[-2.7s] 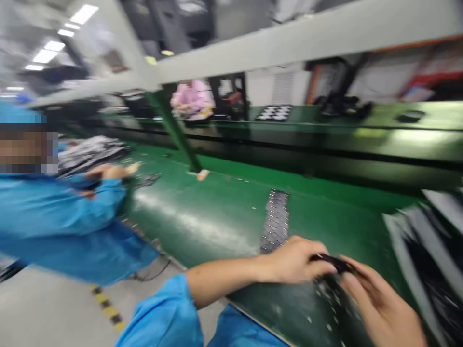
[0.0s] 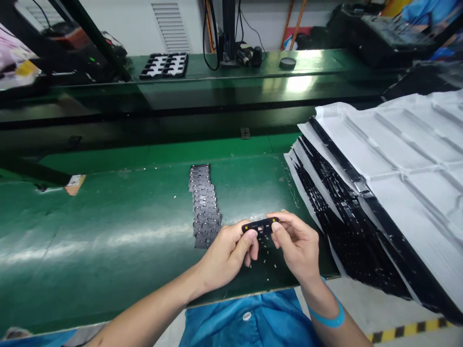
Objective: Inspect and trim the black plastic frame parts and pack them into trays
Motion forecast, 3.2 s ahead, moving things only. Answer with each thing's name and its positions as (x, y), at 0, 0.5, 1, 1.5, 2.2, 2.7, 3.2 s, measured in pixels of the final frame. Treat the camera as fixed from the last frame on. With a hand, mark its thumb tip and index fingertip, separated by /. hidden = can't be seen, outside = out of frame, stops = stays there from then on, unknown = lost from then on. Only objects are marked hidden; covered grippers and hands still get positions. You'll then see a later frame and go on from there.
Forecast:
black plastic frame part: (260, 227) (260, 233) (256, 238) (253, 240) (252, 242) (250, 242) (242, 246)
left hand: (258, 230)/(255, 255) (255, 236)/(248, 262) (245, 236)/(245, 260) (243, 237)/(244, 260) (232, 235)/(237, 258) (227, 233)/(232, 255) (219, 239)/(222, 260)
right hand: (273, 223)/(266, 220) (272, 223)/(267, 229) (266, 229)/(263, 234) (263, 231)/(261, 237) (256, 237)/(252, 239) (251, 240)/(246, 236) (241, 242)/(238, 240)

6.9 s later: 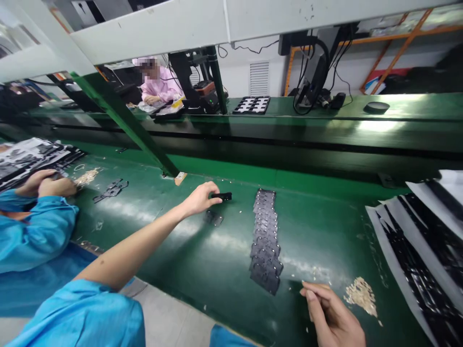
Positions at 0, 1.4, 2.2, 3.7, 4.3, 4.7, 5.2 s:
black plastic frame part: (221, 197) (321, 300) (330, 312) (332, 311) (330, 308) (332, 302) (333, 298)
left hand: (223, 201)/(217, 200) (327, 312)/(316, 308) (325, 318)/(317, 325) (316, 296)/(308, 314) (313, 294)/(309, 312) (314, 299)/(318, 310) (316, 289)/(319, 308)
right hand: (307, 296)/(303, 291) (327, 306)/(323, 323) (348, 310)/(335, 308) (346, 320)/(338, 329) (345, 317)/(338, 330) (348, 311)/(344, 326) (348, 308)/(342, 315)

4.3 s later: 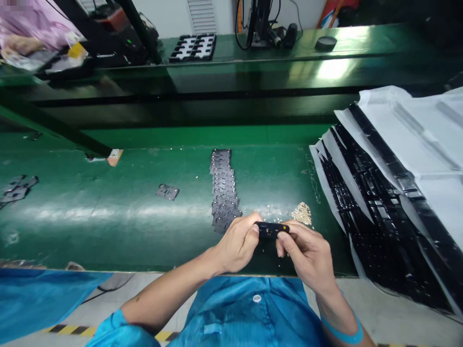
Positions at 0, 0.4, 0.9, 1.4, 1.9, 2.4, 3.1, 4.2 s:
black plastic frame part: (271, 229) (274, 225) (275, 222) (280, 222) (283, 228) (283, 234) (271, 238) (254, 240)
left hand: (258, 224)/(257, 238) (261, 228)/(264, 235) (262, 220)/(265, 233) (273, 223)/(271, 233) (278, 228)/(276, 247) (276, 236)/(272, 254) (260, 230)/(259, 253) (243, 232)/(243, 256)
right hand: (281, 232)/(276, 243) (285, 227)/(282, 239) (285, 225)/(281, 232) (293, 226)/(283, 219) (298, 228)/(286, 224) (296, 228)/(283, 229) (285, 230)/(277, 239) (266, 235)/(261, 233)

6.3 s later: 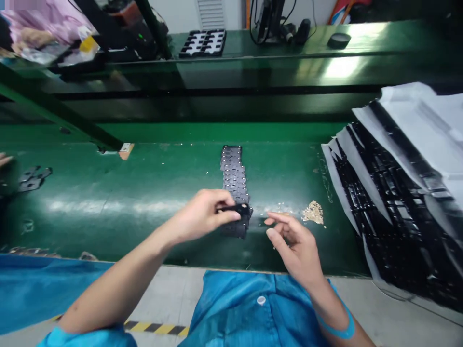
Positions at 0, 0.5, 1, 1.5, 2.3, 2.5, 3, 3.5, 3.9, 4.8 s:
black plastic frame part: (236, 210) (298, 226) (306, 227) (309, 231) (302, 226) (302, 229) (302, 228) (303, 229) (289, 224) (287, 228)
left hand: (237, 211)/(227, 213) (293, 232)/(284, 241) (295, 232)/(286, 241) (298, 237)/(284, 245) (295, 232)/(283, 238) (294, 233)/(284, 239) (291, 233)/(282, 239) (290, 232)/(282, 239) (286, 226)/(274, 233) (280, 221)/(274, 236)
right hand: (270, 229)/(267, 217) (307, 222)/(298, 220) (313, 223)/(301, 223) (315, 227)/(302, 227) (310, 229)/(301, 223) (311, 223)/(300, 226) (308, 226)/(298, 227) (307, 227)/(297, 228) (305, 226)/(294, 218) (295, 234)/(281, 228)

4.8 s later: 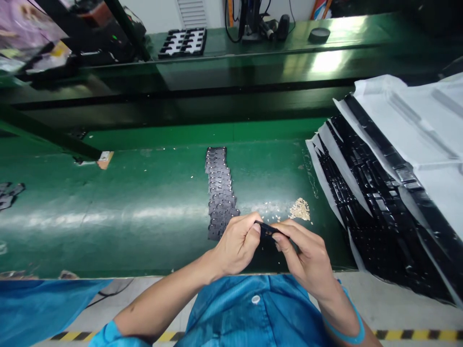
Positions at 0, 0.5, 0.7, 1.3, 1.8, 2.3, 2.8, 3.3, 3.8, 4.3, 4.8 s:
black plastic frame part: (267, 229) (270, 228) (269, 228) (271, 227) (270, 226) (286, 216) (278, 224) (276, 226) (276, 227) (278, 229) (273, 232)
left hand: (261, 222)/(257, 238) (262, 221)/(260, 238) (262, 220)/(259, 237) (262, 222)/(261, 238) (261, 220)/(261, 234) (265, 229)/(269, 234) (276, 226)/(271, 246) (273, 229)/(267, 247) (273, 228)/(267, 246) (273, 229)/(266, 244) (267, 232)/(265, 246)
right hand: (276, 234)/(262, 230) (279, 231)/(265, 226) (279, 234)/(265, 227) (282, 230)/(269, 227) (280, 230)/(269, 226) (296, 221)/(289, 209) (292, 222)/(283, 218) (290, 222)/(280, 220) (290, 224)/(280, 221) (291, 223)/(283, 225) (286, 224)/(278, 227)

